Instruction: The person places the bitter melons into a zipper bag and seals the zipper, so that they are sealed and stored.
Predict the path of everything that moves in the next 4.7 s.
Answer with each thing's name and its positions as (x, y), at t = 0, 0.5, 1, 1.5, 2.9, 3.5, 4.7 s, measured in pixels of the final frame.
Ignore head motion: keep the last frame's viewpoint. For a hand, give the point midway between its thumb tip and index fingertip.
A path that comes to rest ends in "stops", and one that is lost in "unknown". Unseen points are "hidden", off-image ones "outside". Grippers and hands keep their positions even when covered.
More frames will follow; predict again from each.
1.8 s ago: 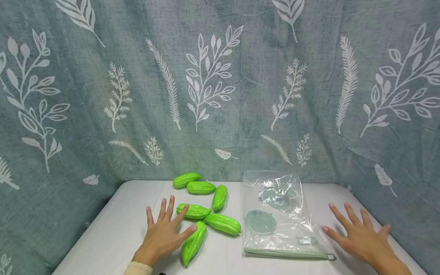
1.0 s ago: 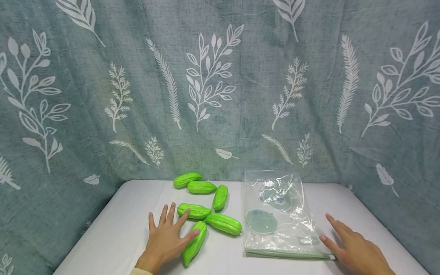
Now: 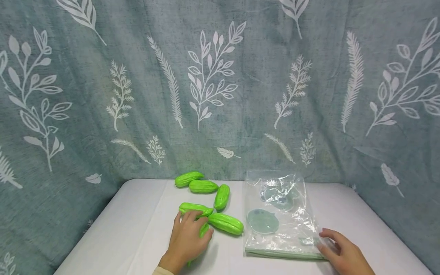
left hand: (216, 221) (233, 226) (250, 232) (263, 243) (274, 264) (274, 265) (271, 260)
right hand: (318, 235) (311, 244) (308, 247) (306, 245) (310, 240) (313, 246) (305, 241)

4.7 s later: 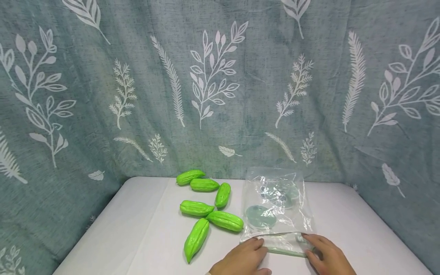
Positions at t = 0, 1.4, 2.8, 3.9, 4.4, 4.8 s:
left hand: (271, 258) (281, 240) (274, 258) (268, 248) (238, 231) (210, 221)
right hand: (304, 240) (303, 239) (301, 234) (295, 234) stops

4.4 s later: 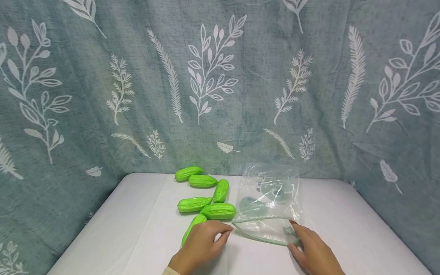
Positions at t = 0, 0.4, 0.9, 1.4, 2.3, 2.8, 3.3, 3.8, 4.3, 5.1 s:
green bitter melon: (193, 231) (193, 231) (195, 235) (194, 233) (197, 227) (204, 228) (205, 228) (207, 226) (211, 226) (222, 230)
left hand: (235, 227) (208, 217) (204, 221) (203, 226) (203, 220) (210, 222) (211, 223) (213, 222) (216, 222) (225, 226)

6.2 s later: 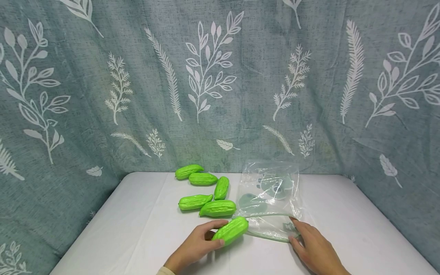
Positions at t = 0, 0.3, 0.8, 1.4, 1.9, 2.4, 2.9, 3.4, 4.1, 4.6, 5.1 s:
green bitter melon: (230, 231) (234, 232) (241, 234) (249, 233) (253, 233) (257, 233) (259, 231) (262, 230) (264, 228) (263, 223) (263, 223)
left hand: (232, 228) (235, 229) (242, 232) (251, 231) (255, 231) (258, 233) (261, 231) (264, 231) (266, 230) stops

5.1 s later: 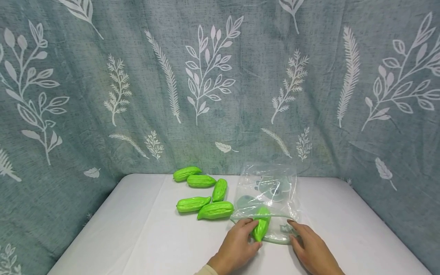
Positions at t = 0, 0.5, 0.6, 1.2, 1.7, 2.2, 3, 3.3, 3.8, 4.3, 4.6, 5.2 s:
green bitter melon: (261, 225) (270, 233) (267, 232) (267, 230) (268, 227) (269, 224) (268, 222) (265, 220) (261, 217) stops
left hand: (264, 229) (267, 238) (269, 241) (278, 258) (280, 254) (280, 251) (276, 241) (274, 236) (271, 230) (273, 238) (274, 244) (274, 243)

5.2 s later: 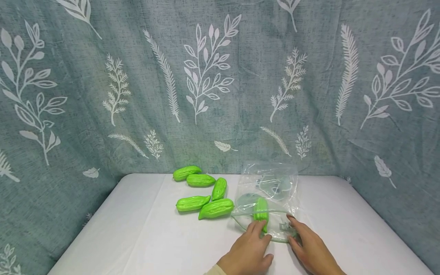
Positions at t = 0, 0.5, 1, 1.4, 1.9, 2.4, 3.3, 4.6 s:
green bitter melon: (261, 215) (261, 212) (260, 209) (259, 207) (259, 206) (260, 207) (260, 205) (259, 202)

